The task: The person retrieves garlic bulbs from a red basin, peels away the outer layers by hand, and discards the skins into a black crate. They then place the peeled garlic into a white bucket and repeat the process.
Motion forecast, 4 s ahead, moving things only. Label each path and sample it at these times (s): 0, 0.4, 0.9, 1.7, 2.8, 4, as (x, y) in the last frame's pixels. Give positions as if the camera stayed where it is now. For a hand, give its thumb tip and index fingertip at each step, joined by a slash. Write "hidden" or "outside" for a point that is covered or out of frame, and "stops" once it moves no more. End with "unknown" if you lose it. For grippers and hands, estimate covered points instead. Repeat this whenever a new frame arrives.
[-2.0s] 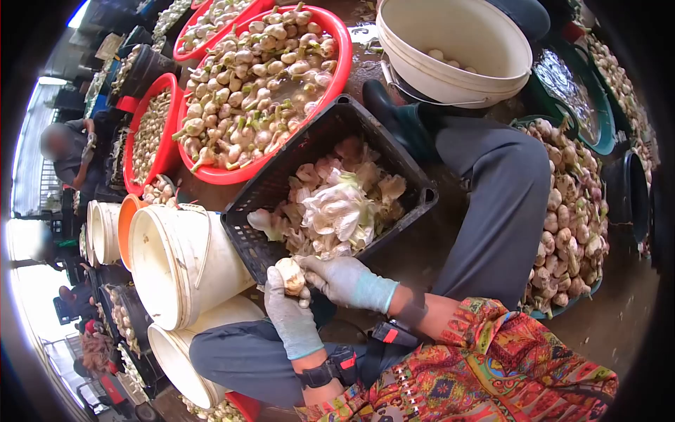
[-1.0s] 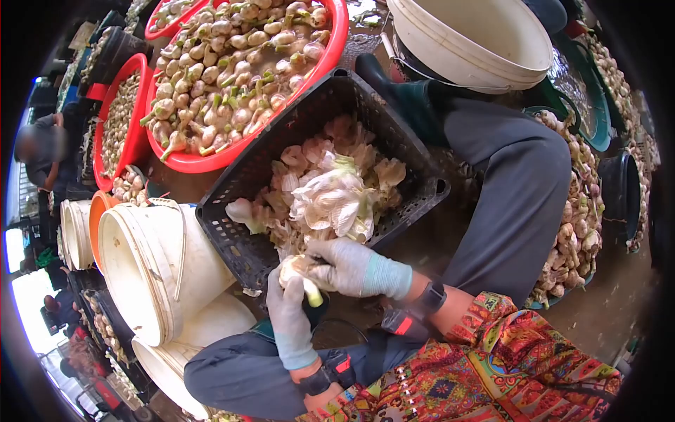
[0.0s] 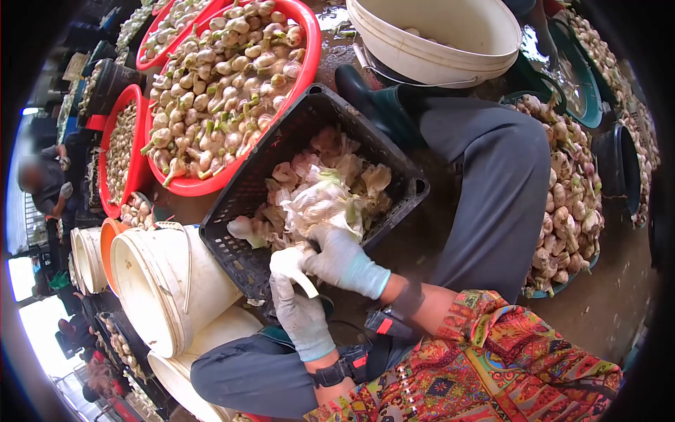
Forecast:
white garlic bulb with stalk: (288, 264) (282, 273) (281, 262) (286, 260) (186, 343) hidden
left hand: (276, 278)/(281, 255) (284, 291)/(283, 275) (296, 280)/(278, 268) (296, 277)/(293, 262) (194, 360)/(200, 358) (229, 71)/(248, 78)
right hand: (305, 254)/(311, 248) (309, 223)/(304, 226) (301, 268)/(308, 258) (306, 248)/(313, 237) (320, 232)/(314, 215) (308, 201)/(306, 199)

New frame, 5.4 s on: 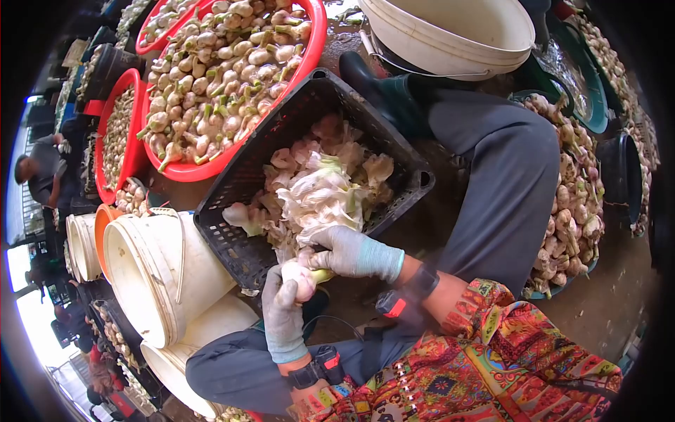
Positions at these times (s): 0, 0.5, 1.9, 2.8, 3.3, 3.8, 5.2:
pinkish garlic bulb with green stalk: (298, 281) (285, 271) (295, 250) (303, 271) (266, 270) (284, 264) (248, 285)
left hand: (288, 282)/(298, 262) (282, 271)/(289, 255) (293, 276)/(297, 260) (332, 277)/(282, 250) (261, 278)/(264, 258) (277, 269)/(278, 253) (225, 305)/(237, 266)
right hand: (312, 262)/(308, 254) (301, 255)/(302, 245) (315, 212)/(326, 201) (305, 234)/(315, 229) (303, 284)/(288, 250) (304, 254)/(301, 247) (342, 221)/(343, 211)

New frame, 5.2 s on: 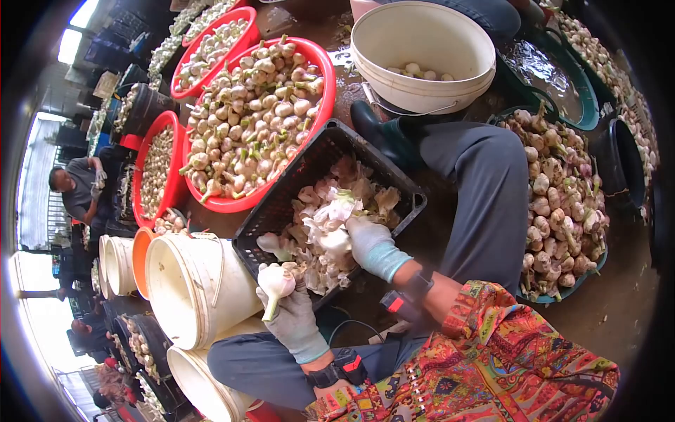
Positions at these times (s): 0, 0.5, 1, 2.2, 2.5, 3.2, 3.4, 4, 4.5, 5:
pinkish garlic bulb with green stalk: (276, 281) (301, 261) (317, 248) (304, 256) (301, 259) (310, 268) (304, 267) (311, 267) (312, 264) (314, 262)
left hand: (256, 294)/(269, 266) (290, 271)/(300, 254) (313, 270)/(308, 260) (309, 273)/(307, 263) (309, 276)/(291, 265) (311, 286)/(294, 272) (308, 287)/(290, 273) (313, 285)/(295, 270) stops
right hand: (354, 239)/(355, 231) (315, 265)/(320, 257) (328, 249)/(330, 241) (328, 252)/(325, 238) (320, 252)/(317, 242) (335, 248)/(335, 240) (322, 259)/(318, 250) (322, 252)/(322, 245) (329, 254)/(331, 249) (325, 255)/(324, 243)

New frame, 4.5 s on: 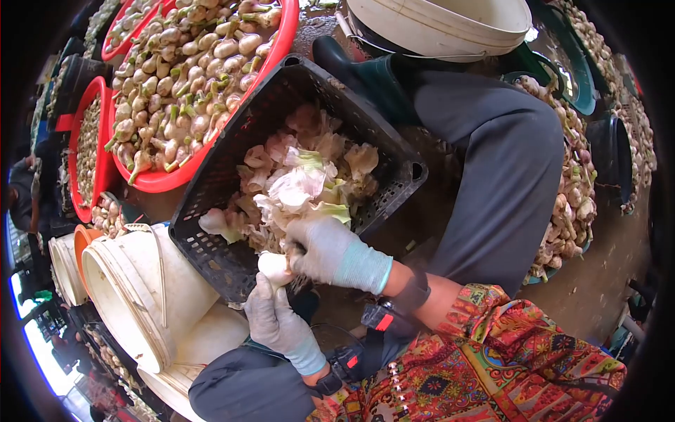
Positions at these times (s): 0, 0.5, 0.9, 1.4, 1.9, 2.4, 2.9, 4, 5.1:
pinkish garlic bulb with green stalk: (275, 268) (280, 268) (258, 287) (95, 322) hidden hidden hidden hidden hidden
cream garlic bulb with stalk: hidden hidden hidden hidden hidden hidden hidden (259, 306) (283, 273)
left hand: (280, 292)/(258, 275) (283, 291)/(259, 276) (269, 311)/(252, 290) (88, 270)/(84, 248) (250, 71)/(236, 64) (182, 79)/(186, 77) (271, 51)/(261, 60) (239, 314)/(255, 294) (274, 285)/(279, 269)
right hand: (297, 250)/(298, 240) (293, 256)/(289, 237) (312, 244)/(297, 226) (301, 244)/(298, 224) (296, 195)/(293, 189) (298, 221)/(296, 205) (299, 185)/(297, 186) (276, 300)/(259, 284) (286, 259)/(287, 254)

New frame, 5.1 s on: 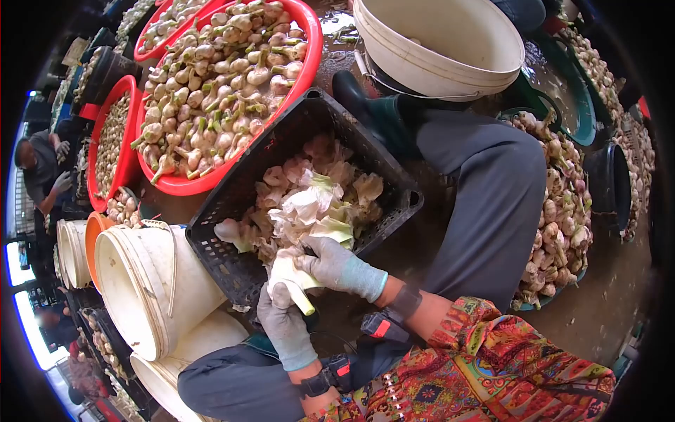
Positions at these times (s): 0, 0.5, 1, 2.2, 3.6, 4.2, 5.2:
cream garlic bulb with stalk: (289, 277) (270, 291) (281, 288) (278, 269) (240, 280) (202, 322) hidden
left hand: (280, 285)/(286, 274) (263, 303)/(259, 287) (279, 297)/(282, 281) (272, 294)/(268, 277) (245, 303)/(254, 284) (213, 340)/(214, 319) (267, 79)/(253, 65)
right hand: (294, 265)/(294, 262) (282, 292)/(286, 281) (292, 259)/(300, 252) (296, 268)/(297, 264) (263, 286)/(261, 271) (282, 254)/(285, 257) (305, 203)/(299, 203)

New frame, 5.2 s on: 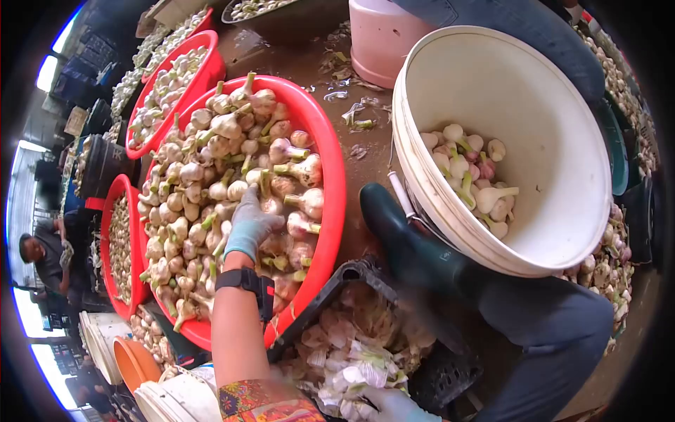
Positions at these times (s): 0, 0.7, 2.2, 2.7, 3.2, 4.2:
left hand: (278, 218)/(255, 193) outside unknown
right hand: (361, 407)/(353, 402) outside unknown

